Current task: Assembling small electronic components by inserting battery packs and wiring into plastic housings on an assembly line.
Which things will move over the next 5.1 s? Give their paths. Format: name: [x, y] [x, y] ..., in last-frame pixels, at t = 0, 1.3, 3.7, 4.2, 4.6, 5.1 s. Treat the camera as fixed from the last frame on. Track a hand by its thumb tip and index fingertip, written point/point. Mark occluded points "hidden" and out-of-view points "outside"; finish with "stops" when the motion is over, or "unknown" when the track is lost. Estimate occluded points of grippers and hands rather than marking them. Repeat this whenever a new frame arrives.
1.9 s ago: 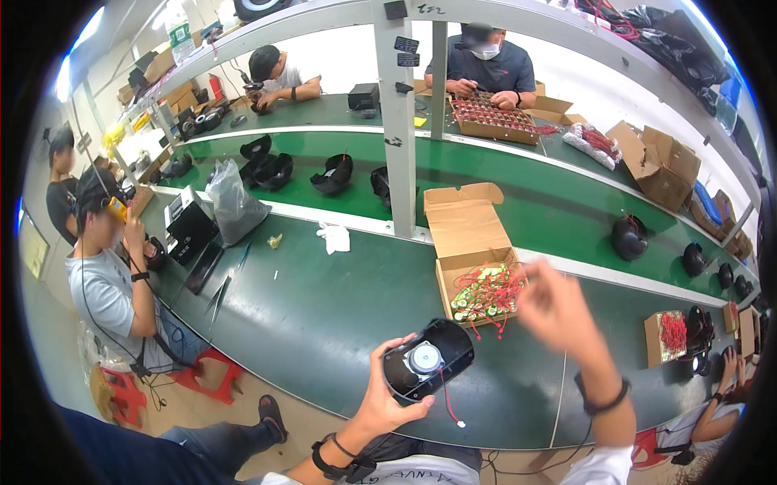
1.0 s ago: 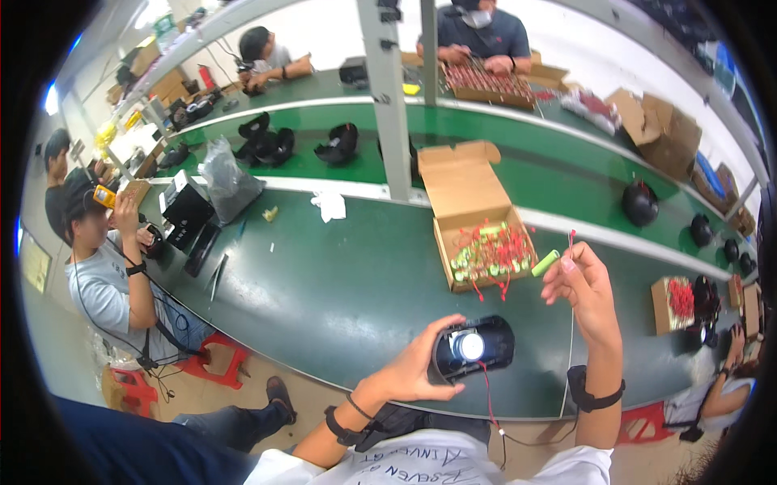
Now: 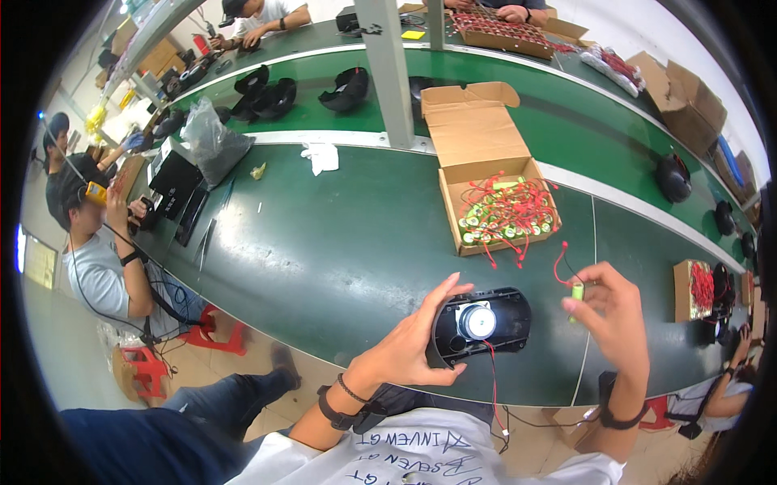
black housing with speaker: [481, 324] [483, 321] [681, 262] stops
green battery with red wire: [577, 298] [464, 335] hidden hidden hidden hidden
right hand: [567, 305]/[574, 284] [492, 356]/[491, 322] unknown

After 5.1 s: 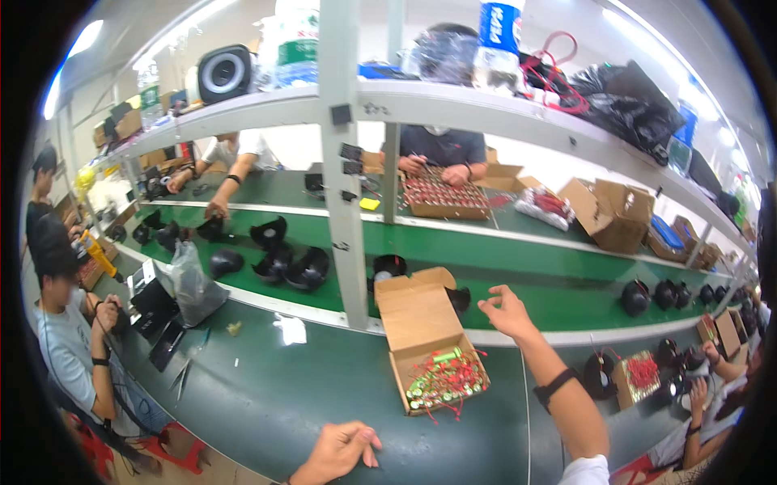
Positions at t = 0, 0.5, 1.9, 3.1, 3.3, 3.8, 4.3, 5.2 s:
black housing with speaker: [388, 269] [391, 265] [402, 482] [427, 462] [427, 462] [432, 464] [420, 465] [418, 466]
green battery with red wire: hidden hidden hidden [425, 478] [421, 479] [415, 475] [408, 471] [397, 463]
left hand: [363, 436]/[369, 434] [355, 416]/[374, 426] [413, 484]/[405, 450] outside/[414, 438] outside/[414, 439] outside/[415, 439] [419, 477]/[417, 436] [387, 466]/[383, 458]
right hand: [481, 297]/[489, 288] [407, 254]/[418, 250] [456, 352]/[449, 344] [431, 483]/[439, 476] outside/[430, 482] outside/[419, 484] outside/[432, 444] [421, 476]/[430, 441]

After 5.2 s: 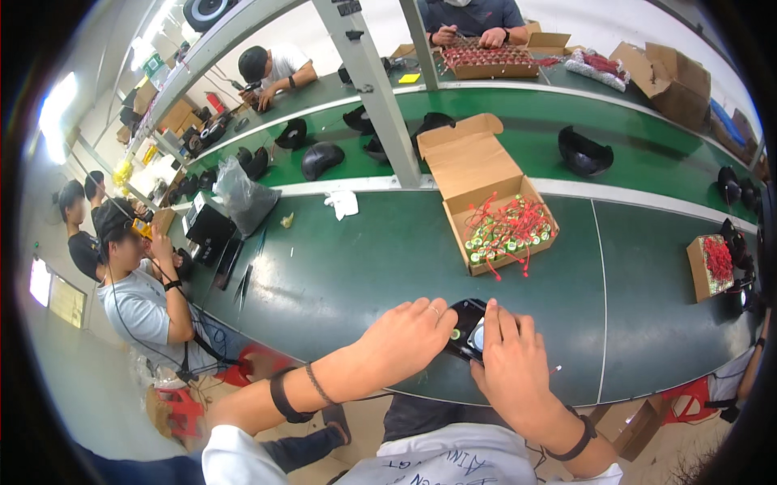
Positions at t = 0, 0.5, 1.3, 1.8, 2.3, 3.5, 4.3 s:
black housing with speaker: [474, 330] [477, 330] [486, 329] [490, 335] [490, 335] [500, 334] [499, 325]
green battery with red wire: [455, 333] [463, 331] [472, 331] [474, 339] [472, 342] [482, 337] [483, 346]
left hand: [444, 337]/[439, 326] [460, 352]/[454, 356] [459, 365]/[451, 354] [476, 354]/[475, 295] [474, 358]/[472, 300] [488, 358]/[483, 291] [492, 353]/[474, 300]
right hand: [484, 353]/[493, 304] [483, 362]/[503, 301] [474, 344]/[505, 305] [483, 358]/[502, 307] [485, 362]/[500, 308] [488, 350]/[504, 306] [519, 352]/[520, 351]

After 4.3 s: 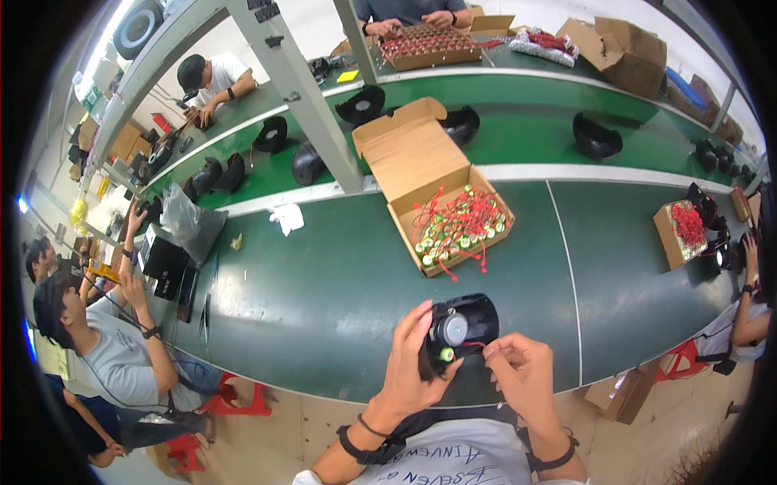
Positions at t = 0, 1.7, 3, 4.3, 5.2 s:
black housing with speaker: [460, 331] [436, 324] [475, 345] hidden [594, 123]
black rounded plastic cover: [596, 137] [569, 260] [509, 331] hidden [609, 126]
left hand: [459, 359]/[429, 311] [451, 322]/[437, 290] [482, 341]/[497, 299] [491, 282]/[502, 263] [478, 330]/[479, 293]
right hand: [487, 353]/[487, 351] [588, 270]/[591, 224] [525, 329]/[512, 314] [372, 399]/[335, 319] [587, 144]/[627, 120]

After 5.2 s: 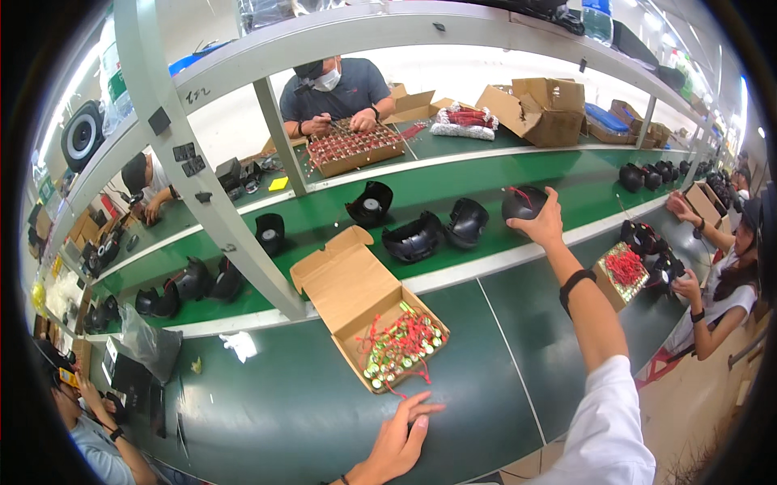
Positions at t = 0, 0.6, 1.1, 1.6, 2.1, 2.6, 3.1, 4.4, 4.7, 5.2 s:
black housing with speaker: [516, 205] [532, 212] stops
black rounded plastic cover: [532, 202] [548, 211] stops
black housing with speaker: [369, 204] [370, 200] [375, 372] [408, 441] [418, 452] [415, 448] [413, 445] [395, 451] [390, 453] [395, 450]
green battery with red wire: hidden hidden hidden hidden hidden [403, 277] [420, 443] [396, 452] [391, 447] [391, 442]
left hand: [434, 425]/[428, 394] [409, 418]/[418, 413] [377, 439]/[312, 371] [428, 451]/[393, 409] [414, 456]/[387, 422] [425, 450]/[380, 404] [432, 454]/[398, 406] [405, 475]/[376, 418] [385, 464]/[374, 448] [395, 459]/[391, 457]
right hand: [511, 226]/[549, 189] [378, 226]/[378, 213] [467, 380]/[460, 377] [398, 289]/[395, 286] [388, 302]/[386, 301] [411, 285]/[415, 273] [422, 448]/[426, 428] [426, 465]/[390, 433] [419, 460]/[389, 421] [417, 459]/[395, 414]

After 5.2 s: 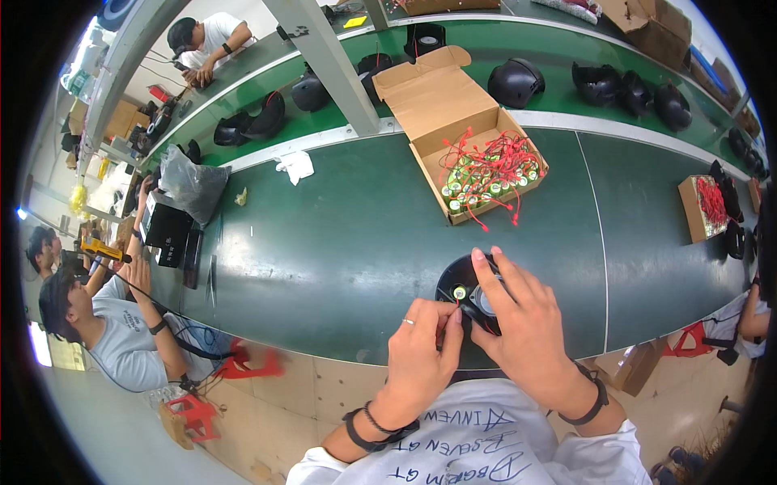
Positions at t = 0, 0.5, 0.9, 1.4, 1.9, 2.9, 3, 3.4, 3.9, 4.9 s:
black housing with speaker: [476, 295] [491, 288] [494, 286] [507, 293] [500, 287] [454, 270] [468, 275] [441, 275] [490, 282] [521, 302]
green battery with red wire: [460, 292] [475, 283] [477, 282] [495, 290] [483, 297] [418, 276] [431, 265] [409, 250] hidden hidden
black rounded plastic cover: [515, 82] [515, 82] [515, 82] [515, 82] [515, 82] [515, 82] [515, 82] [515, 82] [591, 91] [593, 237]
left hand: [458, 317]/[454, 313] [464, 312]/[466, 303] [468, 317]/[470, 307] [495, 310]/[489, 244] [489, 308]/[459, 246] [425, 282]/[408, 256] [423, 277]/[419, 253] [402, 261]/[411, 243] [501, 264]/[490, 235] [516, 296]/[513, 249]
right hand: [480, 324]/[477, 252] [481, 306]/[498, 246] [483, 302]/[501, 247] [503, 309]/[515, 251] [538, 325]/[540, 305] [479, 339]/[489, 342] [463, 344]/[471, 341] [529, 294]/[527, 294] [576, 82]/[595, 63] [558, 305]/[548, 273]

